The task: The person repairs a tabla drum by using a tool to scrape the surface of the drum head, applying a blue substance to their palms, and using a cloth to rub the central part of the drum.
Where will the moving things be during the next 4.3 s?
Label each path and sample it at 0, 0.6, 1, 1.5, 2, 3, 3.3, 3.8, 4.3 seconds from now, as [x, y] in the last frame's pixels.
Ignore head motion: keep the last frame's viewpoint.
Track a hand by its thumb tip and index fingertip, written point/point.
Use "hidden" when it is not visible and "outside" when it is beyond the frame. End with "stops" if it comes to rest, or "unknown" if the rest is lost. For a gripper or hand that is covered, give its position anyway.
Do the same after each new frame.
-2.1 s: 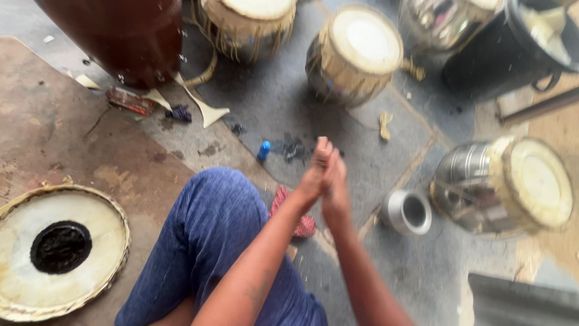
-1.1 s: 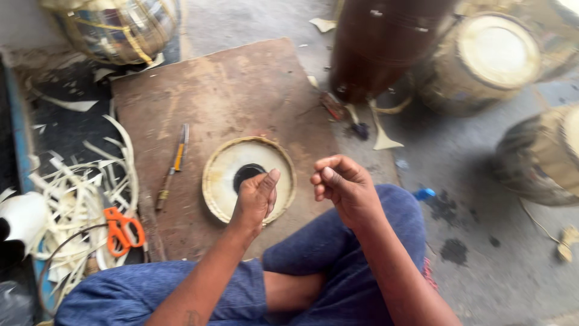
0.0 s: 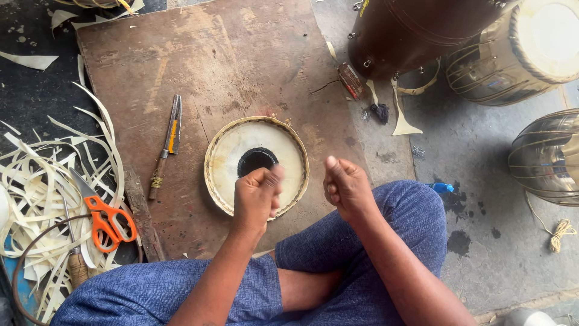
red checked cloth: [442, 286] [442, 286] [442, 286] [442, 286] [442, 286] [442, 286] [442, 286] [402, 252] [347, 207]
left hand: [285, 173]/[279, 189] [289, 177]/[275, 188] [283, 173]/[289, 170] [275, 207]/[282, 169] [265, 170]/[265, 183] [270, 240]/[302, 202] [279, 216]/[282, 213] [292, 195]/[298, 194] [331, 220]/[339, 198]
right hand: [331, 161]/[333, 178] [329, 164]/[336, 181] [321, 170]/[313, 163] [333, 182]/[350, 176] [481, 234]/[481, 242] [442, 241]/[441, 234] [467, 231]/[463, 227] [429, 248]/[429, 247] [363, 230]/[356, 222]

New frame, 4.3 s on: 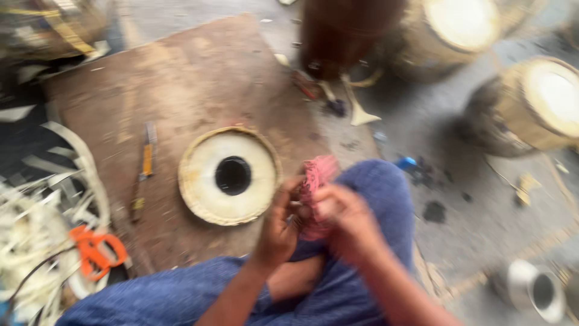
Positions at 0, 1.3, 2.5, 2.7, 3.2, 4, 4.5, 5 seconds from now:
red checked cloth: [316, 193] [302, 195] [278, 202] [291, 180] [266, 185] [286, 187] [300, 180] [299, 178]
left hand: [297, 202]/[302, 183] [288, 200]/[290, 197] [271, 185]/[286, 179] [298, 198]/[280, 168] [267, 182]/[261, 185] [293, 185]/[284, 186] [307, 196]/[309, 189] [292, 181]/[284, 164]
right hand: [328, 207]/[323, 202] [293, 191]/[299, 180] [281, 194]/[279, 198] [291, 183]/[290, 170] [281, 188]/[286, 191] [297, 179]/[307, 189] [308, 168]/[288, 158] [303, 174]/[297, 172]

